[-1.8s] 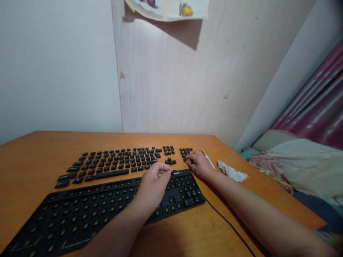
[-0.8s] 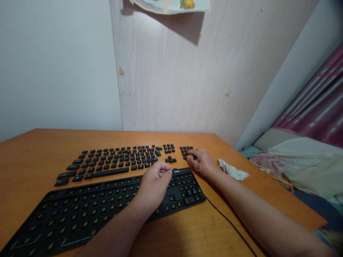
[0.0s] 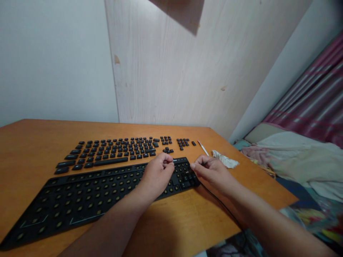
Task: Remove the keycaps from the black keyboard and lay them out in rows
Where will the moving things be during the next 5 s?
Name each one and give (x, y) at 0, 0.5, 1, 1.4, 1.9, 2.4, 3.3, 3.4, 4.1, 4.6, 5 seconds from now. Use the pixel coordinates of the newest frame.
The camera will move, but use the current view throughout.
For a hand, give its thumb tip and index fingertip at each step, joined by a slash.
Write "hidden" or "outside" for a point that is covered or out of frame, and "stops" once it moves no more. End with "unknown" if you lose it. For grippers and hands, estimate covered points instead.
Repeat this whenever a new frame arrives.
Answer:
wire keycap puller: (202, 165) (195, 172) (193, 172) (196, 171) (195, 171) (201, 165) (198, 161) (197, 163) (191, 169) (196, 150) (190, 150)
black keycap: hidden hidden hidden hidden hidden hidden (178, 165) (178, 164) (179, 165) (188, 148) (185, 148)
left hand: (174, 164)/(175, 163) (174, 168)/(177, 167) (174, 169)/(177, 168) (177, 175)/(179, 175) (177, 176)/(179, 175) (177, 177)/(180, 174) (178, 169)/(177, 165) (178, 168)/(177, 165) (179, 167)/(177, 164) (173, 162)/(173, 162) (173, 163)/(173, 164)
right hand: (191, 165)/(197, 171) (185, 172)/(192, 177) (183, 173)/(185, 177) (186, 171)/(191, 176) (186, 172)/(189, 174) (192, 164)/(197, 165) (187, 159)/(184, 160) (187, 161)/(181, 157) (184, 169)/(180, 165) (191, 150)/(189, 149) (188, 149)/(186, 148)

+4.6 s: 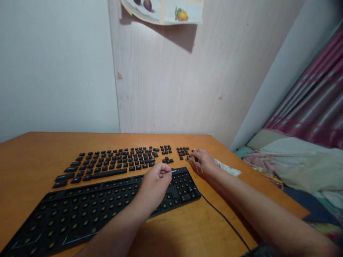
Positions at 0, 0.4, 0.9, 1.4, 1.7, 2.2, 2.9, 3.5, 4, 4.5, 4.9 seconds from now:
wire keycap puller: (196, 159) (191, 159) (191, 159) (202, 156) (205, 171) (202, 180) (201, 179) (204, 180) (200, 185) (205, 180) (203, 179)
left hand: (173, 173)/(172, 174) (172, 174)/(172, 175) (173, 175)/(173, 175) (172, 177)/(173, 177) (173, 179)/(175, 178) (173, 179)/(176, 179) (178, 188)/(180, 187) (178, 192)/(181, 189) (178, 193)/(181, 190) (178, 193)/(182, 191) (184, 194)/(184, 186)
right hand: (191, 159)/(189, 158) (188, 158)/(186, 157) (188, 159)/(187, 157) (195, 155)/(191, 155) (196, 172)/(197, 173) (192, 180)/(195, 187) (192, 180)/(195, 186) (197, 175)/(201, 182) (191, 185)/(194, 190) (196, 177)/(201, 179) (193, 177)/(197, 179)

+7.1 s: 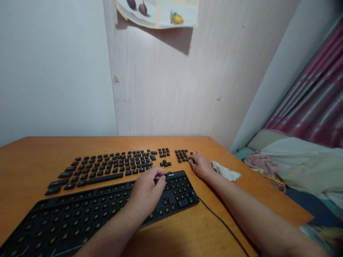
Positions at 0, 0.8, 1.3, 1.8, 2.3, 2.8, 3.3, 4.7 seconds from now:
wire keycap puller: (193, 161) (198, 158) (203, 166) (198, 189) (193, 190) (189, 190) (194, 192) (192, 186)
left hand: (164, 177)/(167, 176) (165, 178)/(167, 178) (168, 182)/(171, 182) (170, 185)/(172, 185) (170, 186)/(172, 187) (171, 186)/(173, 187) (173, 191)/(176, 190) (176, 187)/(174, 185)
right hand: (191, 161)/(189, 160) (192, 157)/(191, 154) (195, 171)/(193, 168) (189, 195)/(190, 194) (185, 200)/(187, 201) (182, 203)/(185, 202) (186, 203)/(187, 200) (182, 189)/(181, 187)

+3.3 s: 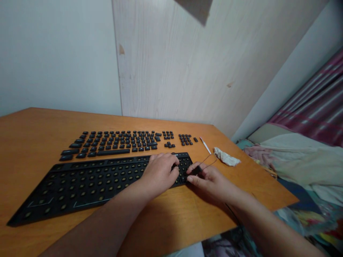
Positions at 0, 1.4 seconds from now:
right hand: (189, 178)/(189, 176) (186, 166)/(185, 165)

